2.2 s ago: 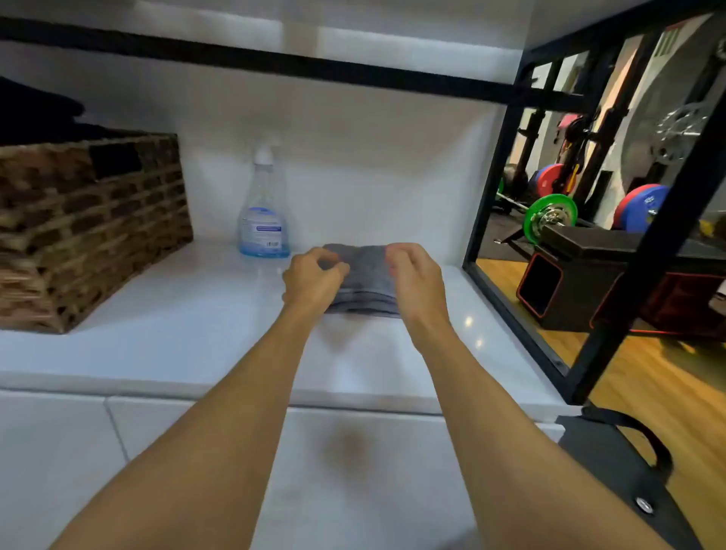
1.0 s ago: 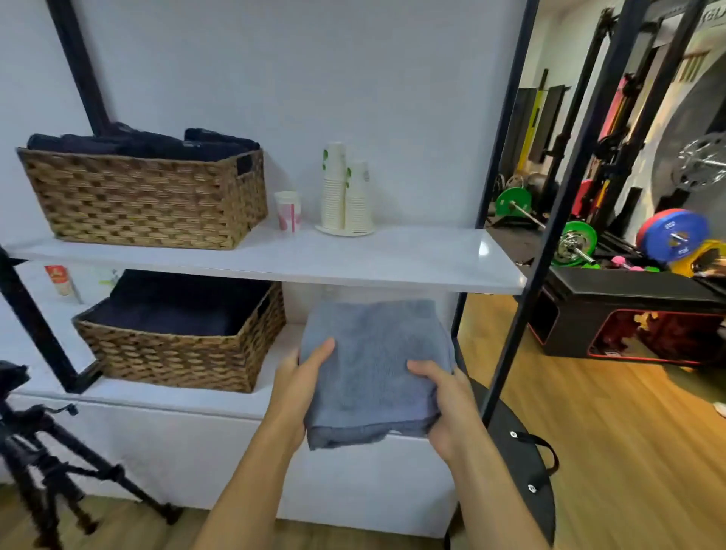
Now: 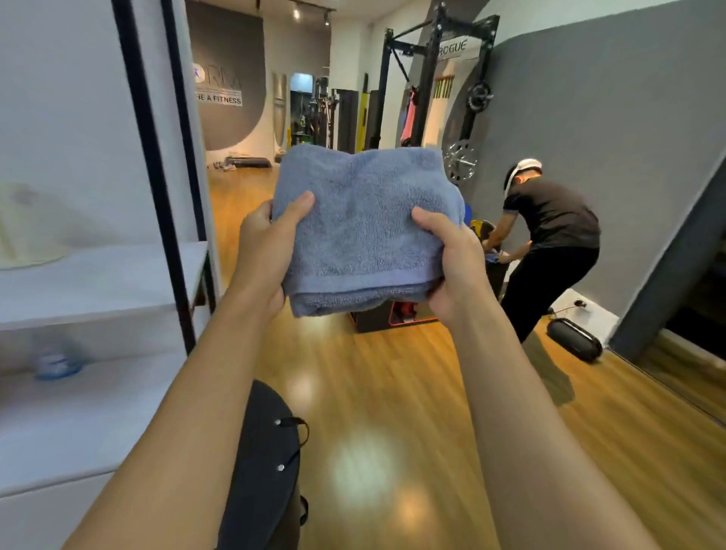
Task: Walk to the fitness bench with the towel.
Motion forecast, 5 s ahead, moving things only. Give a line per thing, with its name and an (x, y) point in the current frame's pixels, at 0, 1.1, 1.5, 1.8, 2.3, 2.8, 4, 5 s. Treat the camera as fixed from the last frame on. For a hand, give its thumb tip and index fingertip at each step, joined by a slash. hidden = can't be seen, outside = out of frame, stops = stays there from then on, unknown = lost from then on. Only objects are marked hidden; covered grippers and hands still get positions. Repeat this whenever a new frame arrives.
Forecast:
folded gray towel: (365, 229) (324, 123) (301, 123) (282, 115) (268, 112) (255, 114) (269, 115) (270, 119)
left hand: (311, 191)/(308, 194) (310, 112)/(308, 114) (291, 113)/(290, 113) (272, 108)/(271, 108) (259, 106)/(259, 106) (248, 109)/(248, 109) (268, 111)/(270, 112) (270, 116)/(272, 117)
right hand: (409, 216)/(413, 207) (335, 118)/(334, 117) (310, 118)/(310, 117) (288, 113)/(288, 112) (274, 110)/(274, 110) (260, 113)/(260, 113) (269, 113)/(271, 114) (268, 118)/(269, 118)

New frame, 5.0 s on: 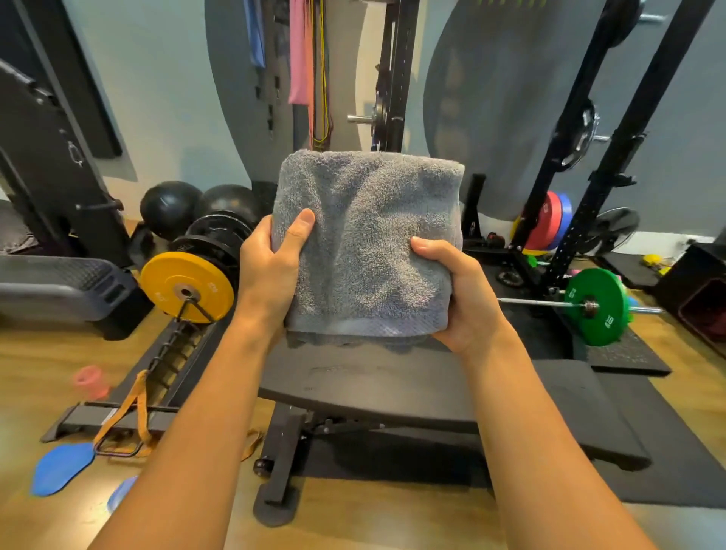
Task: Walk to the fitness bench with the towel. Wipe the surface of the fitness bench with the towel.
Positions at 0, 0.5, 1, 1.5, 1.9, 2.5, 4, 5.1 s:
folded gray towel: (368, 244) (357, 344) (318, 381) (304, 351) (306, 356) (312, 361) (424, 375) (387, 370)
left hand: (307, 208)/(308, 206) (327, 337)/(323, 328) (286, 358)/(289, 353) (266, 359)/(268, 354) (275, 355)/(276, 351) (274, 360)/(274, 353) (310, 363)/(312, 361) (357, 367)/(359, 363)
right hand: (408, 244)/(383, 234) (369, 358)/(364, 344) (314, 392)/(315, 366) (286, 361)/(296, 342) (295, 366)/(300, 349) (295, 374)/(302, 359) (406, 378)/(418, 370) (376, 379)/(382, 366)

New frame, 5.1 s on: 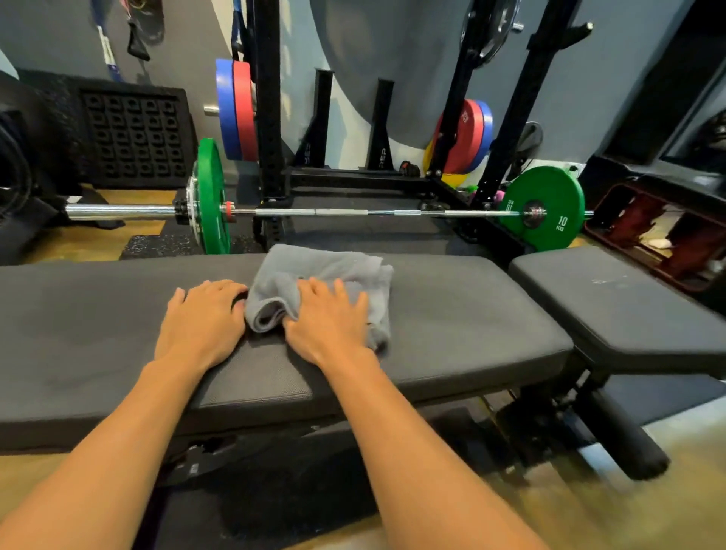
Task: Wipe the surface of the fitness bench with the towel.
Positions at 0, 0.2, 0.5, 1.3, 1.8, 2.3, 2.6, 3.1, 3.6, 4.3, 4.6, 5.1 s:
folded gray towel: (320, 293) (388, 273) (470, 276) (507, 289) (507, 298) (485, 297) (464, 262) (516, 285) (603, 279) (658, 302) (613, 259) (654, 293)
left hand: (240, 299)/(247, 294) (241, 299)/(246, 287) (244, 300)/(249, 287) (354, 296)/(352, 289) (394, 292)/(392, 289) (396, 294)/(391, 291) (398, 282)/(393, 278) (460, 279)/(458, 283) (542, 268)/(540, 276) (574, 275)/(573, 287) (565, 280)/(556, 287) (563, 276)/(557, 280)
right hand: (296, 315)/(306, 287) (386, 291)/(390, 279) (430, 292)/(459, 274) (479, 294)/(491, 276) (494, 307)/(499, 288) (474, 322)/(468, 285) (438, 278)/(448, 248) (520, 302)/(515, 262) (571, 288)/(581, 262) (651, 318)/(629, 288) (588, 260)/(590, 253) (630, 302)/(633, 283)

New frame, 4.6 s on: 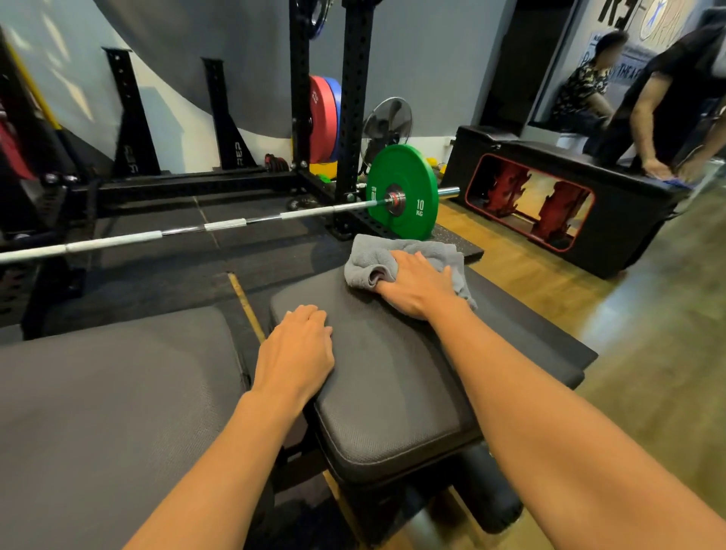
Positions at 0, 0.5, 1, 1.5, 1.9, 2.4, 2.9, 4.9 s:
folded gray towel: (406, 269) (438, 322) (397, 270) (406, 346) (341, 282) (471, 299) (351, 311) hidden
left hand: (325, 323)/(321, 332) (319, 319)/(321, 322) (306, 317)/(310, 300) (316, 310)/(312, 314) (260, 284)/(270, 281) (352, 302)/(348, 280) (294, 277)/(291, 277) unknown
right hand: (369, 279)/(386, 262) (406, 345)/(417, 309) (347, 286)/(369, 257) (404, 394)/(397, 329) (307, 306)/(319, 269) (439, 315)/(443, 287) (324, 348)/(323, 297) unknown

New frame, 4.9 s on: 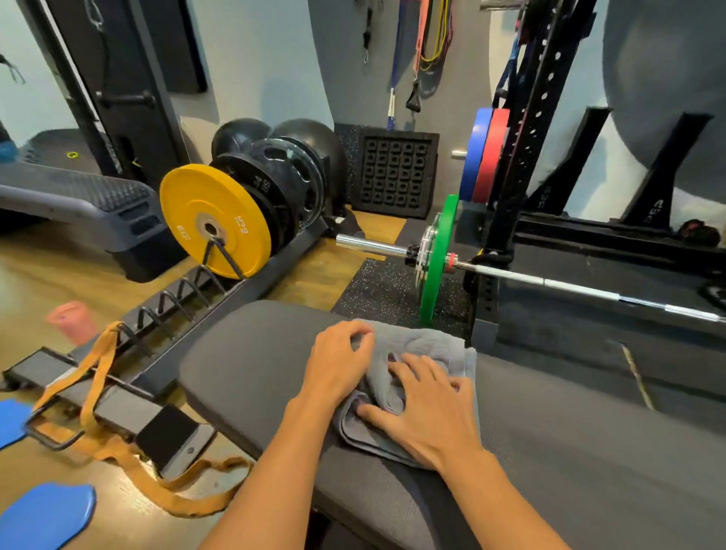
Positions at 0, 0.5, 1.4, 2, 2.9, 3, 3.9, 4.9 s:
folded gray towel: (408, 386) (355, 366) (482, 456) (358, 429) outside outside outside outside
left hand: (369, 338)/(378, 336) (273, 308)/(288, 312) (285, 314)/(292, 317) (274, 314)/(287, 318) unknown
right hand: (356, 406)/(383, 362) (296, 373)/(334, 330) (426, 440)/(481, 401) (324, 466)/(354, 402) unknown

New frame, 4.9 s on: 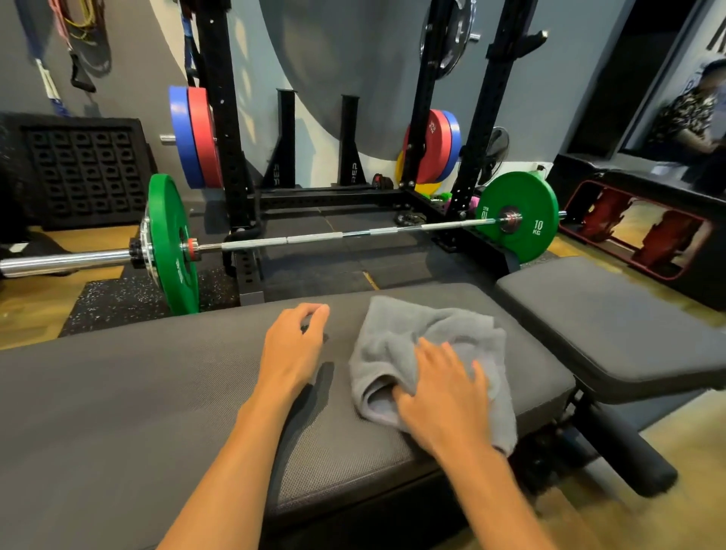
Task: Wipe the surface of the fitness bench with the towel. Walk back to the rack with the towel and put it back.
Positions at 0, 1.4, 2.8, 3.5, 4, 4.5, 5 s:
folded gray towel: (431, 366) (484, 307) (523, 352) outside hidden hidden outside
left hand: (320, 303)/(327, 308) (426, 296)/(432, 300) (453, 310)/(457, 314) outside unknown
right hand: (388, 393)/(400, 350) (467, 312)/(477, 286) (517, 347)/(522, 315) outside unknown

